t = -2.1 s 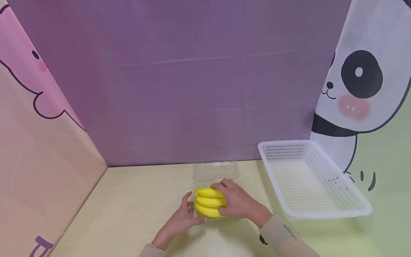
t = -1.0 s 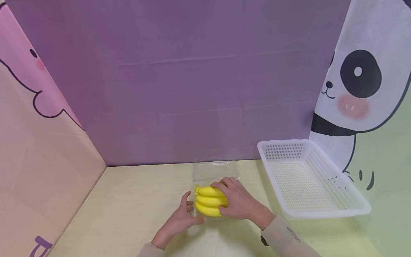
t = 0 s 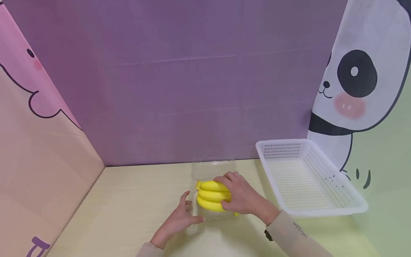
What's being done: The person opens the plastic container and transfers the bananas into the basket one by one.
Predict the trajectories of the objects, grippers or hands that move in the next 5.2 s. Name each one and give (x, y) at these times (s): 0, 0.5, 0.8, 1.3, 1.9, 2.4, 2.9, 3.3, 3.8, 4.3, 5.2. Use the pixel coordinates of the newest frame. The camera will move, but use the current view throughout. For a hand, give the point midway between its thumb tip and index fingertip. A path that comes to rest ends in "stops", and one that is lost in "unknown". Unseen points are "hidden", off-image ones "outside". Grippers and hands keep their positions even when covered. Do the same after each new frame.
bunch of three yellow bananas: (216, 196) (218, 194) (220, 192) (222, 189) (226, 187) (231, 184) (237, 182) (242, 179) (247, 178) (253, 177) (265, 175)
right hand: (213, 189) (215, 187) (218, 185) (220, 183) (224, 180) (229, 178) (234, 176) (239, 174) (244, 173) (250, 172) (260, 170)

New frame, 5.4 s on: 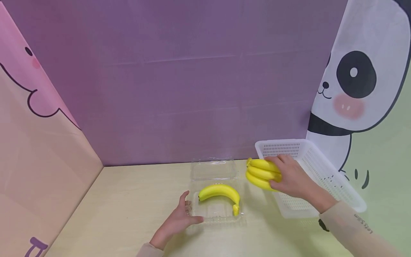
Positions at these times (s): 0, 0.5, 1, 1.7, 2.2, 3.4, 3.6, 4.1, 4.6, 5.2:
bunch of three yellow bananas: (265, 175) (270, 173) (275, 171) (286, 170) (291, 169) (294, 177) (293, 179) (290, 184) (290, 187) (292, 192)
right hand: (261, 169) (265, 168) (269, 166) (280, 163) (284, 163) (286, 171) (285, 173) (282, 177) (281, 180) (281, 183)

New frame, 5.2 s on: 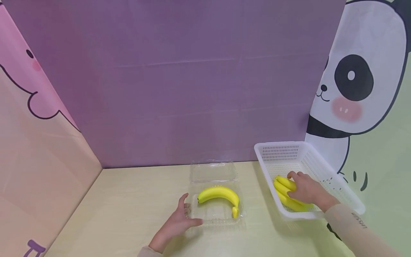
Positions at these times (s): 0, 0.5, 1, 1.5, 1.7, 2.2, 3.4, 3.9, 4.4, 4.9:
right hand: (280, 186) (280, 181) (276, 181) (270, 182) (268, 183) (262, 182) (244, 179) (236, 180) (230, 180) (224, 180)

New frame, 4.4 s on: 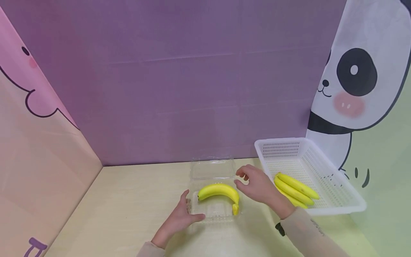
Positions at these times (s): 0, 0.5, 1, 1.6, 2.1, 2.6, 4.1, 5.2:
single yellow banana: (220, 189) (220, 189) (220, 189) (220, 189) (220, 189) (220, 189) (215, 196) (212, 198)
right hand: (230, 178) (224, 177) (220, 178) (217, 180) (216, 184) (215, 185) (205, 195) (201, 199)

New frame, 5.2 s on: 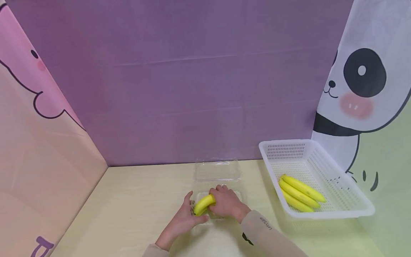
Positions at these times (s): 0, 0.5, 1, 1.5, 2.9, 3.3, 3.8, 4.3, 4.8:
single yellow banana: (216, 199) (216, 199) (217, 198) (217, 196) (219, 189) (221, 185) (223, 184) (228, 181) (234, 179)
right hand: (205, 200) (204, 201) (204, 198) (205, 197) (207, 189) (209, 186) (211, 185) (214, 183) (221, 181)

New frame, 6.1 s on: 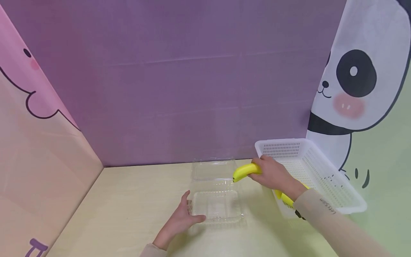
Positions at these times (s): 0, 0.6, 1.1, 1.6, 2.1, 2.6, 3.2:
single yellow banana: (258, 168) (270, 165) (282, 166) (292, 166) (302, 168) (309, 170) (313, 171)
right hand: (244, 170) (256, 166) (266, 167) (277, 167) (287, 170) (294, 171) (301, 172)

